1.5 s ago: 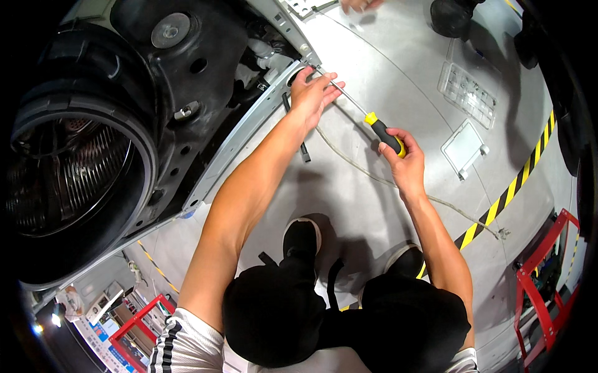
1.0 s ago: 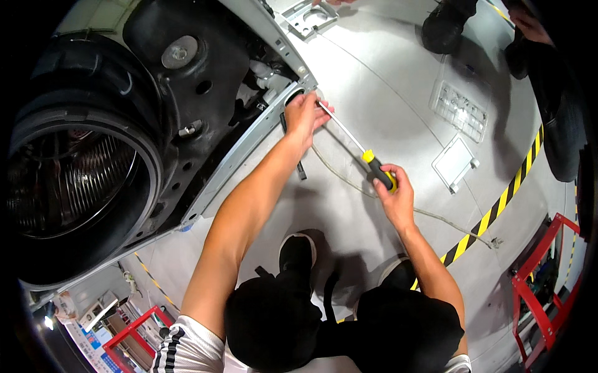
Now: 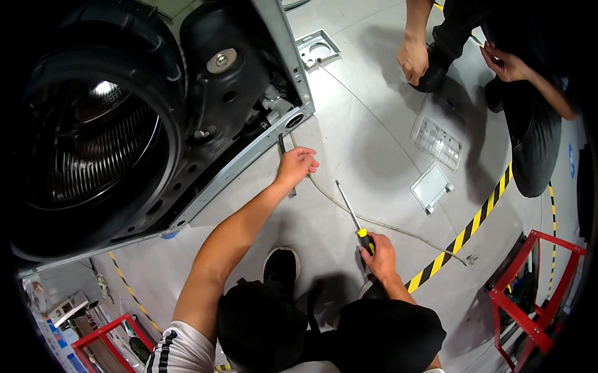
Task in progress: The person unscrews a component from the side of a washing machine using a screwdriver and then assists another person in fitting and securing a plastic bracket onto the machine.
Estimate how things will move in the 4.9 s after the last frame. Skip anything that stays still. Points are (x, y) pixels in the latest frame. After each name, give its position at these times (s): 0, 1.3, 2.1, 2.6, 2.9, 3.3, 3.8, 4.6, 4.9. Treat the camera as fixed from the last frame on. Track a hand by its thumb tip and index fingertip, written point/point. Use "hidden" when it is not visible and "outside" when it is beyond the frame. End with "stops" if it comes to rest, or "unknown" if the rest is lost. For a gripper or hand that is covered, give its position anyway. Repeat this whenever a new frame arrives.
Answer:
yellow and black screwdriver: (361, 231) (348, 240) (348, 240) (348, 239) (344, 242) (357, 241) (353, 241) (351, 239) (345, 236)
left hand: (314, 156)/(315, 156) (297, 183)/(296, 180) (312, 178)/(308, 178) (324, 183)/(324, 182) (314, 184)/(314, 185) (299, 171)/(302, 172) (304, 172)/(307, 173) (308, 180)/(312, 183) (304, 172)/(308, 175)
right hand: (364, 249)/(370, 234) (381, 216)/(379, 204) (351, 213)/(350, 204) (353, 260)/(354, 240) (348, 250)/(349, 237) (357, 249)/(360, 236) (353, 248)/(355, 235) (353, 247)/(354, 234) (352, 246)/(349, 227)

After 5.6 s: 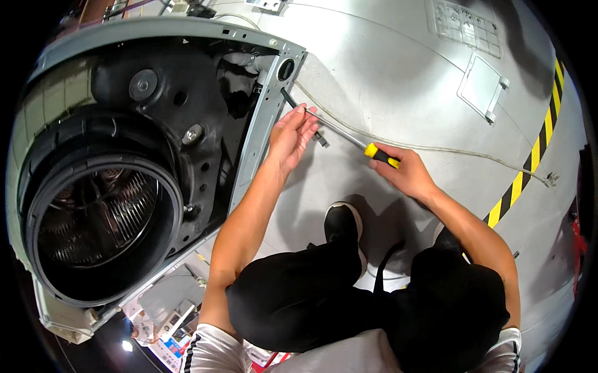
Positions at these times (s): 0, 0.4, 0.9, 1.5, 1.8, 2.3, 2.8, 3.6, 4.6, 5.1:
yellow and black screwdriver: (369, 149) (345, 129) (342, 124) (342, 123) (344, 122) (346, 121) (345, 121) stops
left hand: (299, 107)/(307, 108) (297, 99)/(306, 101) (296, 96)/(306, 97) (296, 94)/(304, 96) (297, 93)/(304, 99) (302, 93)/(309, 98) (304, 92)/(307, 99) (304, 92)/(310, 96) (304, 96)/(311, 98) (307, 98)/(315, 98)
right hand: (375, 163)/(374, 148) (355, 144)/(353, 126) (351, 139)/(349, 120) (352, 138)/(354, 115) (359, 135)/(365, 129) (368, 135)/(370, 134) (372, 129)/(371, 139) (371, 136)/(366, 147) (367, 131)/(372, 123) (360, 151)/(366, 129)

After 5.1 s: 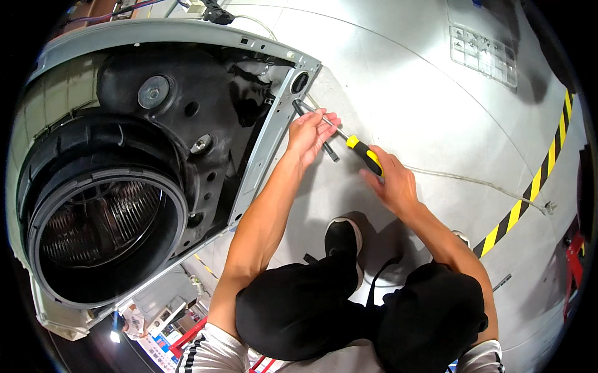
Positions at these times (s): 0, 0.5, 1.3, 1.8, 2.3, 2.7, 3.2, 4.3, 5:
yellow and black screwdriver: (351, 141) (352, 140) (349, 145) (350, 141) (349, 144) (345, 143) (346, 140) (336, 152) (371, 131)
left hand: (319, 112)/(327, 112) (322, 113)/(328, 114) (321, 111)/(327, 115) (320, 108)/(326, 114) (322, 107)/(322, 114) (323, 105)/(329, 110) (321, 106)/(325, 108) (326, 115)/(332, 119) (356, 140)/(359, 137)
right hand: (368, 171)/(376, 149) (369, 168)/(376, 146) (370, 157)/(370, 158) (372, 153)/(369, 156) (374, 148)/(379, 146) (375, 152)/(368, 159) (374, 152)/(370, 154) (368, 151)/(367, 163) (398, 145)/(411, 143)

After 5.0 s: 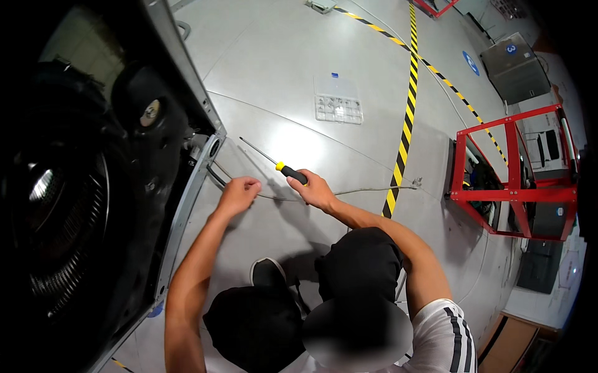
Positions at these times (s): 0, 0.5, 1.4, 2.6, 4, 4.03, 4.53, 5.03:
yellow and black screwdriver: (279, 166) (298, 164) (295, 171) stops
flat white plastic hinged cover: (320, 6) (320, 6) (320, 6) (307, 29) (319, 191) (320, 190) (341, 158) (336, 166)
white plastic bracket with round hole: (318, 9) (318, 9) (318, 9) (298, 30) (294, 181) (294, 183) (300, 173) (266, 175)
left hand: (261, 186)/(260, 186) (272, 156)/(266, 143) (301, 73)/(294, 73) (303, 46)/(302, 38) (309, 210)/(274, 162) (307, 210)/(272, 162) (295, 216)/(270, 147) (218, 177)/(248, 149)
right hand: (291, 181)/(298, 180) (314, 179)/(313, 166) (364, 72)/(373, 66) (363, 73)/(372, 66) (318, 177)/(310, 174) (320, 178)/(312, 173) (363, 148)/(348, 144) (351, 159)/(355, 164)

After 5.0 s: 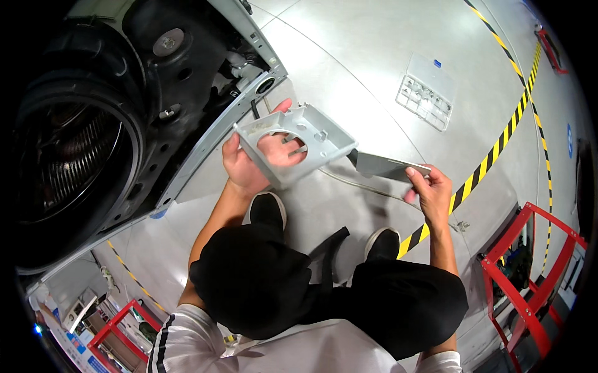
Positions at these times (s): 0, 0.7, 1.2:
flat white plastic hinged cover: (389, 167) (405, 150) (406, 147)
white plastic bracket with round hole: (295, 145) (311, 136) (318, 144)
left hand: (229, 130)/(292, 103) (264, 107)/(311, 108) (279, 109)/(319, 117)
right hand: (408, 169)/(411, 176) (436, 159)/(424, 164) (437, 157)/(427, 167)

